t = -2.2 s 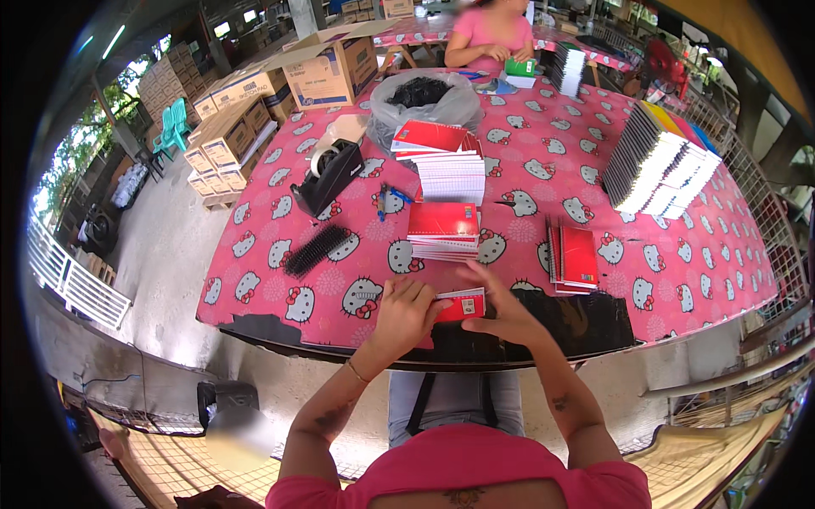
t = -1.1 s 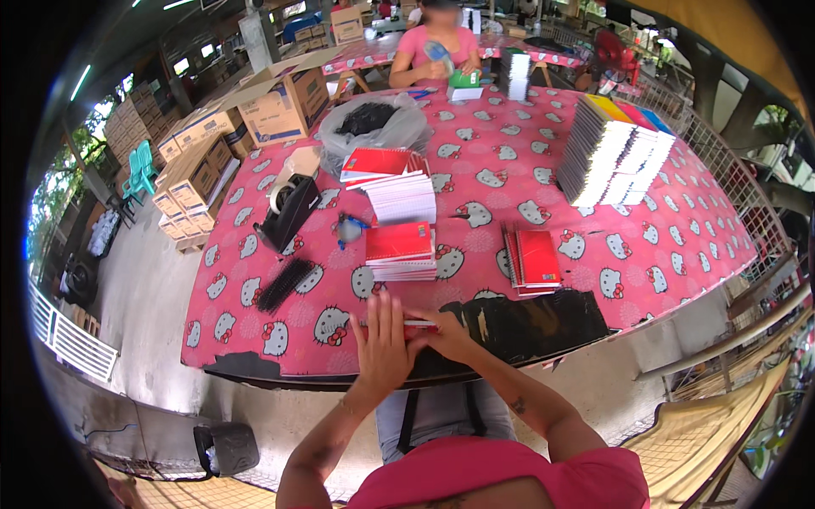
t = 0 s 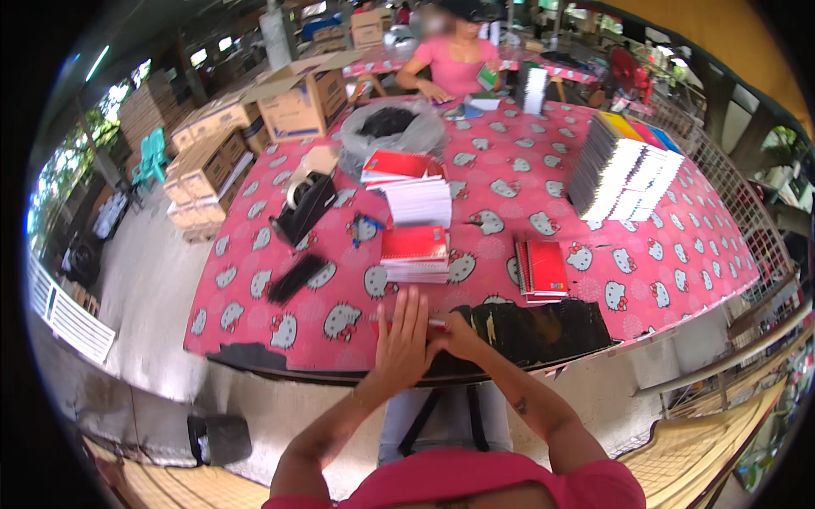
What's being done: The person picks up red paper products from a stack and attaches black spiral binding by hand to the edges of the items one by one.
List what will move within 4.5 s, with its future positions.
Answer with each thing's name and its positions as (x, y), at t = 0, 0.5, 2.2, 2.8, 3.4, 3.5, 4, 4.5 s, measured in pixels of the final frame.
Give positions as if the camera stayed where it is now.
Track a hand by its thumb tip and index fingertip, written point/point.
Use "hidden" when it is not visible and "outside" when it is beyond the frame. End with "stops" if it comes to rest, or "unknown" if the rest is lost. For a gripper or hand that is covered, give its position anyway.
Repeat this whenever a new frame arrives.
red notebook: (418, 330) (410, 327) (545, 269) stops
red notebook: (414, 242) (414, 242) (437, 289) (442, 320) (439, 320) (439, 321) (432, 319) (429, 321)
black spiral coil: (427, 322) (408, 317) (528, 273) stops
black spiral coil: hidden hidden hidden hidden hidden (287, 274) (350, 314) (370, 326)
left hand: (447, 358)/(425, 315) (438, 347)/(425, 316) (424, 296)/(426, 283) (326, 282)/(317, 274) (295, 265)/(288, 263) (289, 267)/(285, 265) (358, 319)/(359, 302) (378, 320)/(378, 309)
right hand: (425, 332)/(418, 321) (422, 332)/(417, 316) (491, 296)/(504, 256) (448, 325)/(446, 312) (445, 322)/(444, 311) (446, 325)/(446, 314) (439, 327)/(436, 313) (436, 327)/(433, 314)

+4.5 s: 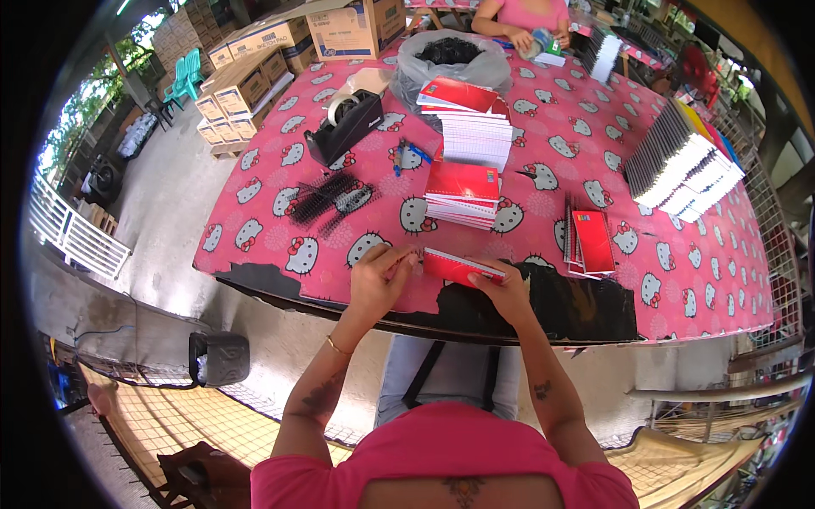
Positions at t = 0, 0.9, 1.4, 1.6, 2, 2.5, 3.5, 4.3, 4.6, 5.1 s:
red notebook: (463, 268) (466, 276) (477, 263) (478, 265) (470, 267) (459, 264) (468, 262) (472, 272) (527, 251) (594, 237)
red notebook: (463, 181) (463, 181) (463, 181) (463, 181) (463, 181) (463, 181) (463, 181) (463, 181) (463, 181) (495, 264)
black spiral coil: (400, 263) (429, 256) (455, 239) (465, 243) (468, 254) (468, 259) (476, 258) (484, 260) (533, 240) (576, 234)
left hand: (410, 258)/(412, 246) (443, 263)/(431, 231) (461, 304)/(441, 254) (465, 289)/(439, 236) (476, 273)/(449, 218) (483, 292)/(466, 238) (482, 264)/(483, 248) (482, 271)/(486, 256) (491, 217)/(502, 198) (472, 272)/(488, 251)
right hand: (470, 276)/(468, 261) (473, 278)/(470, 264) (482, 263)/(477, 248) (482, 267)/(477, 253) (474, 267)/(469, 251) (468, 268)/(465, 251) (473, 271)/(475, 249) (496, 260)/(501, 255) (547, 271)/(545, 244) (510, 276)/(529, 244)

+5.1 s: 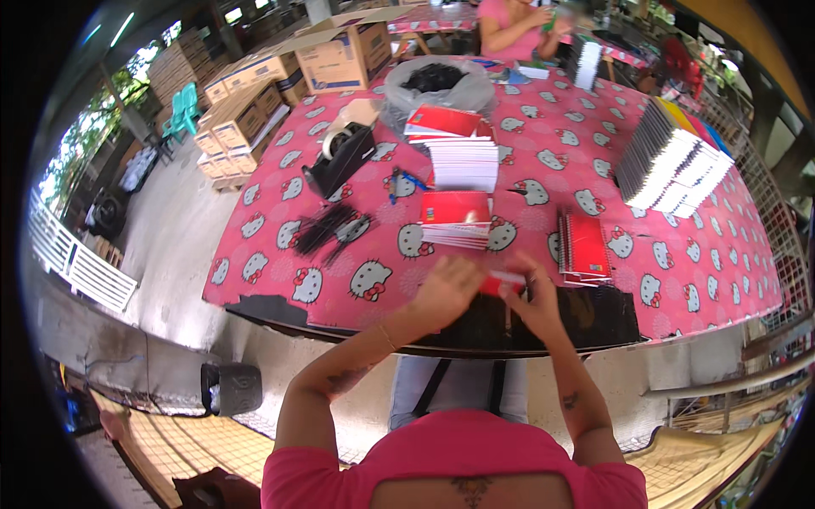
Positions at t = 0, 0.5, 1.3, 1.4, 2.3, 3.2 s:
red notebook: (490, 281) (475, 278) (474, 278) (481, 278) (465, 279) (470, 295)
black spiral coil: hidden hidden (275, 212) (289, 211) (403, 271) (426, 278)
left hand: (469, 290)/(482, 269) (359, 236)/(354, 227) (280, 222)/(287, 209) (294, 220)/(296, 212) (416, 271)/(416, 260) (440, 283)/(435, 266)
right hand: (505, 291)/(522, 258) (485, 284)/(484, 271) (481, 285)/(478, 270) (486, 285)/(484, 270) (473, 286)/(465, 268) (481, 298)/(472, 281)

